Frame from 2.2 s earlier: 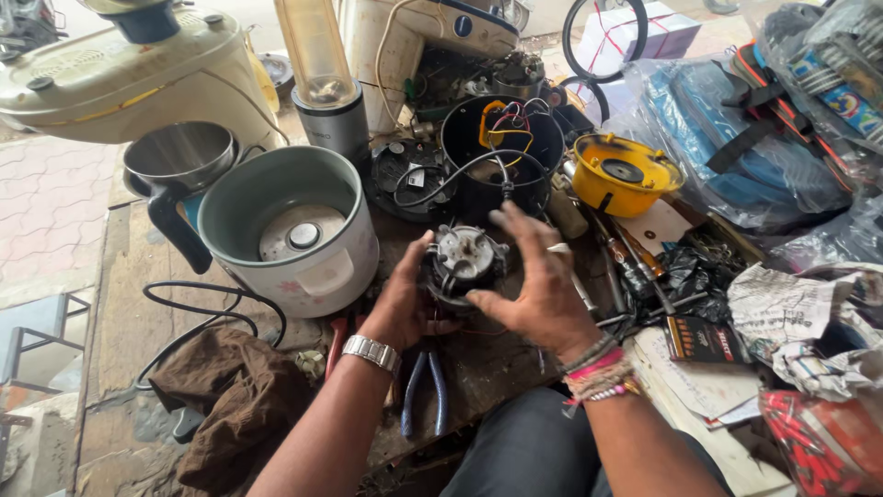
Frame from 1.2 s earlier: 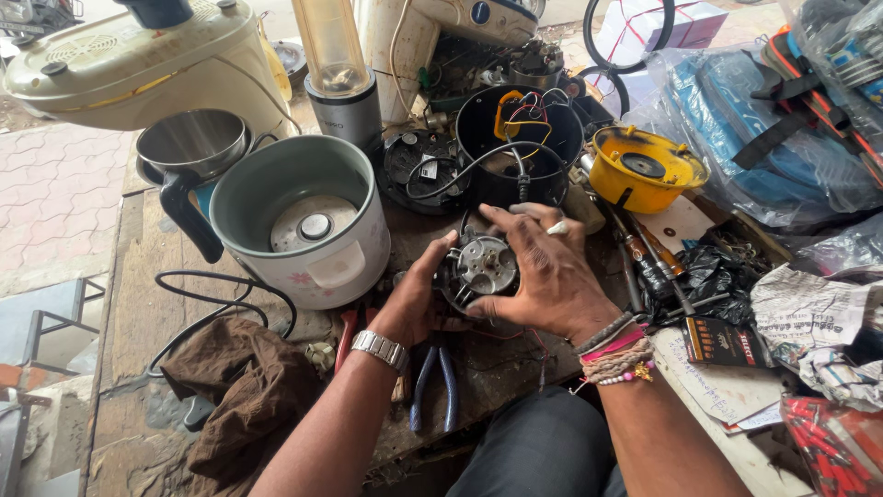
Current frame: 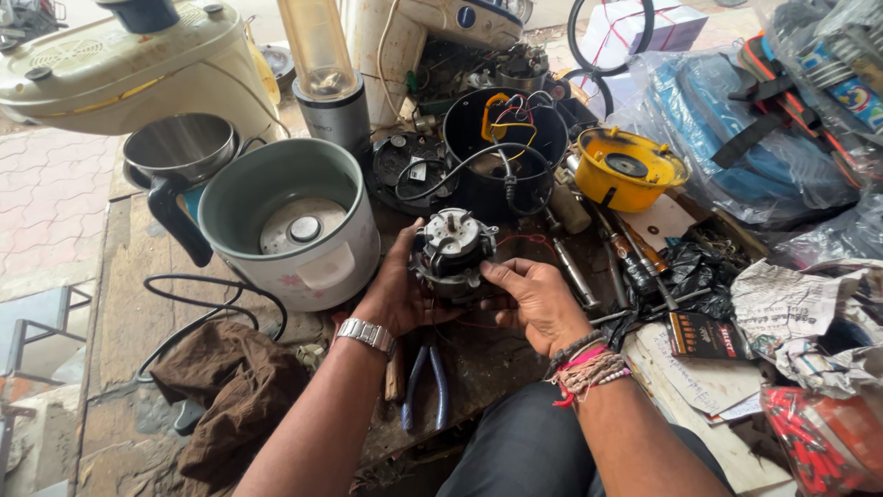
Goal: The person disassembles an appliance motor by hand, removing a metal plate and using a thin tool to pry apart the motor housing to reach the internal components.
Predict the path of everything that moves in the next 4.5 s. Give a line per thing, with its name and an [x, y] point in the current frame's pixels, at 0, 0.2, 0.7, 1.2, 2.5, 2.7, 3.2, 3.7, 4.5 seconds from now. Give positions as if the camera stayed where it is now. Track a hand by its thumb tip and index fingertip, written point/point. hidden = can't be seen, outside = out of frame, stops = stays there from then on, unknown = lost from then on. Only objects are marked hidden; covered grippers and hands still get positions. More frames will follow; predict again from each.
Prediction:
round metal appliance motor: [453, 253] [453, 255] [461, 258] [456, 256] [463, 255] [463, 256] [463, 257] [460, 254] [481, 240]
thin metal rod: hidden hidden hidden hidden [502, 272] [501, 270] [521, 259] [538, 251] [561, 266]
left hand: [414, 219]/[459, 257] [415, 222]/[457, 254] [423, 223]/[453, 250] [417, 223]/[452, 250] [426, 217]/[460, 253] [427, 218]/[463, 254] [431, 218]/[463, 256] [424, 218]/[457, 249] [464, 202]/[457, 211]
right hand: [488, 267]/[490, 278] [487, 266]/[491, 276] [578, 300]/[578, 288] [584, 305]/[587, 296] [526, 281]/[527, 269] [524, 276]/[520, 263] [512, 262]/[496, 260] [562, 262]/[555, 252] [582, 266]/[578, 260]

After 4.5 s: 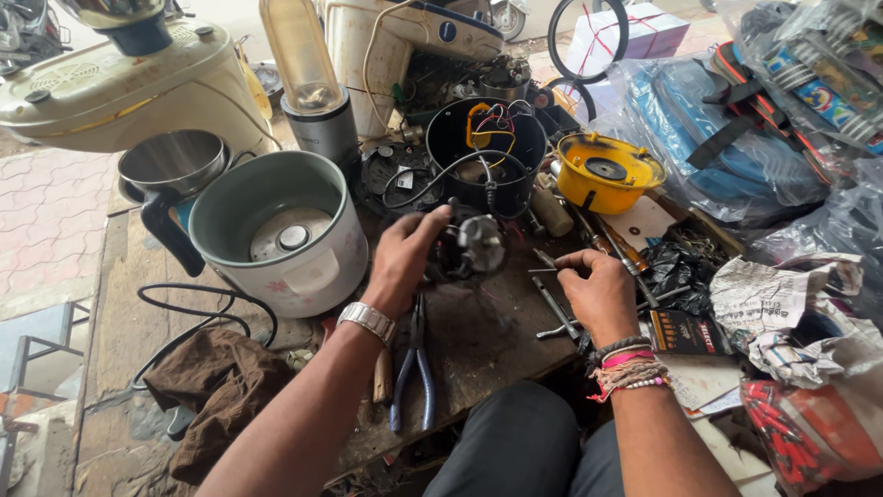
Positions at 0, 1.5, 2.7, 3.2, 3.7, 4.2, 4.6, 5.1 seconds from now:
round metal appliance motor: [464, 246] [435, 213] [472, 269] [462, 266] [463, 267] [464, 268] [467, 270] [456, 262]
thin metal rod: [544, 271] [534, 287] hidden [511, 286] [499, 275] hidden hidden hidden
left hand: [444, 209]/[440, 219] [388, 191]/[438, 200] [443, 240]/[453, 252] [427, 235]/[454, 254] [432, 235]/[457, 257] [428, 237]/[453, 253] [432, 241]/[448, 252] [423, 231]/[453, 253]
right hand: [564, 270]/[560, 264] [552, 288]/[551, 280] [556, 298]/[567, 294] [521, 295]/[523, 284] [497, 269]/[491, 264] [502, 271]/[516, 267] [500, 286]/[508, 277] [492, 273]/[501, 249]

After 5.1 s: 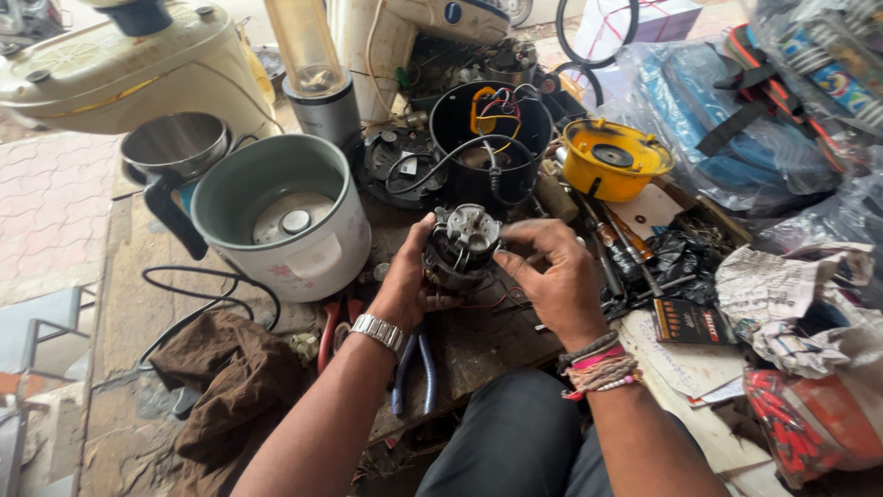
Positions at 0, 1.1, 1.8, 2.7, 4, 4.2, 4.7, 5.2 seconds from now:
left hand: [428, 216]/[458, 239] [413, 216]/[446, 237] [407, 212]/[438, 232] stops
right hand: [499, 257]/[508, 233] [435, 272]/[494, 208] [507, 262]/[478, 253] [463, 253]/[480, 259] [471, 252]/[482, 256] [462, 254]/[480, 262] [462, 257]/[478, 256] [459, 253]/[501, 236]

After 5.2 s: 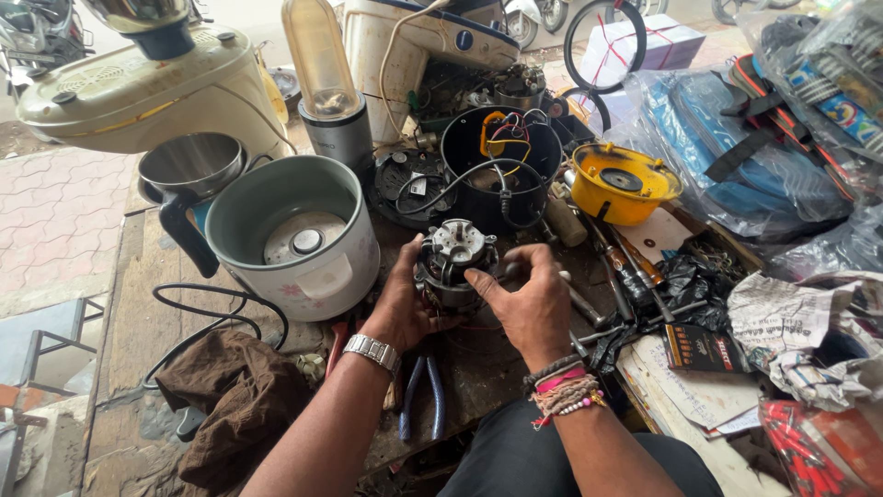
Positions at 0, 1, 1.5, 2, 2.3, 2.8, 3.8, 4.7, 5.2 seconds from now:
brown cloth rag: [237, 403] [237, 403] [237, 403] [237, 403] [237, 403] [237, 403] [234, 405] [254, 391] [254, 391]
left hand: [416, 238]/[447, 259] [414, 239]/[450, 260] [416, 238]/[454, 262] [418, 239]/[452, 260] [417, 238]/[455, 260] [421, 238]/[455, 258] [425, 238]/[462, 257] [432, 241]/[470, 263] [427, 245]/[457, 260]
right hand: [469, 276]/[511, 260] [456, 280]/[505, 206] [458, 285]/[503, 216] [465, 280]/[498, 210] [472, 280]/[502, 218] [480, 274]/[497, 219] [414, 467]/[416, 459] outside/[405, 489] [439, 284]/[495, 223]

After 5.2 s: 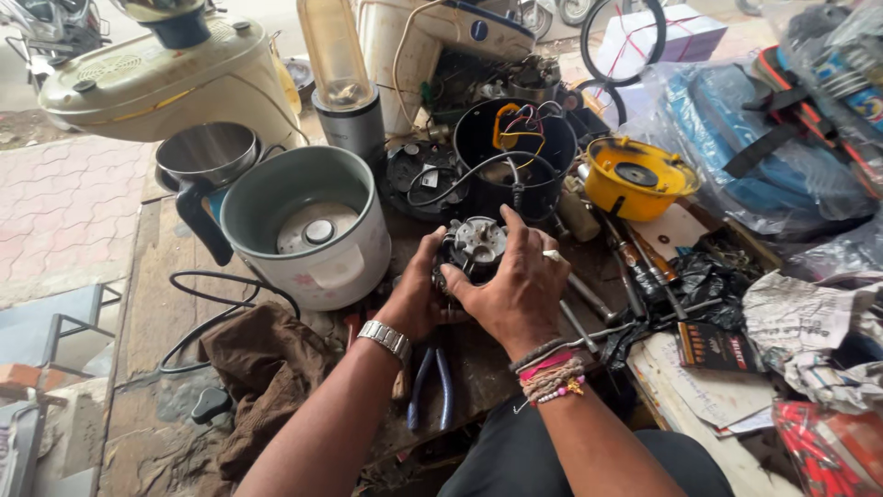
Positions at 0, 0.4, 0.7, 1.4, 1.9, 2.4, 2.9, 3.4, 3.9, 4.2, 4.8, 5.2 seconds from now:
round metal appliance motor: [472, 254] [476, 250] [469, 255] [471, 254] [471, 253] [472, 252] [473, 251] [474, 253] [475, 255] [467, 252] [468, 251] [454, 259]
T-handle socket wrench: [579, 329] [579, 329] [579, 329] [576, 304] [581, 300] [571, 218] [518, 221] [515, 228] [513, 225] [509, 234] [489, 238] [465, 248]
right hand: [450, 271]/[509, 210] [455, 264]/[513, 205] [518, 278]/[549, 236] [579, 334]/[578, 318] [603, 275]/[599, 271] [578, 227]/[579, 216] [515, 224]/[524, 215] [513, 235]/[525, 211] [506, 246]/[520, 229] [528, 251]/[545, 203] [503, 283]/[482, 259] [469, 272]/[461, 238]

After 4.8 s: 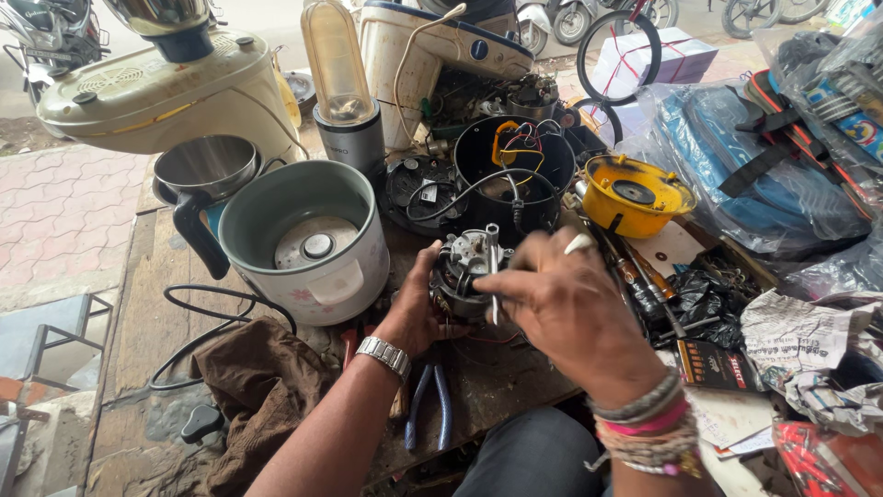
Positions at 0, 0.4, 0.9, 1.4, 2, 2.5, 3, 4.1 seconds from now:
T-handle socket wrench: [493, 265] [467, 274] [451, 214] [504, 243] [505, 242] [526, 301] [497, 226] [513, 297]
right hand: [506, 311]/[485, 285] [471, 299]/[464, 263] [459, 242]/[487, 229] [499, 245]/[500, 188] [516, 295]/[517, 255] [517, 280]/[482, 262] [492, 255]/[511, 234] [523, 284]/[486, 258]

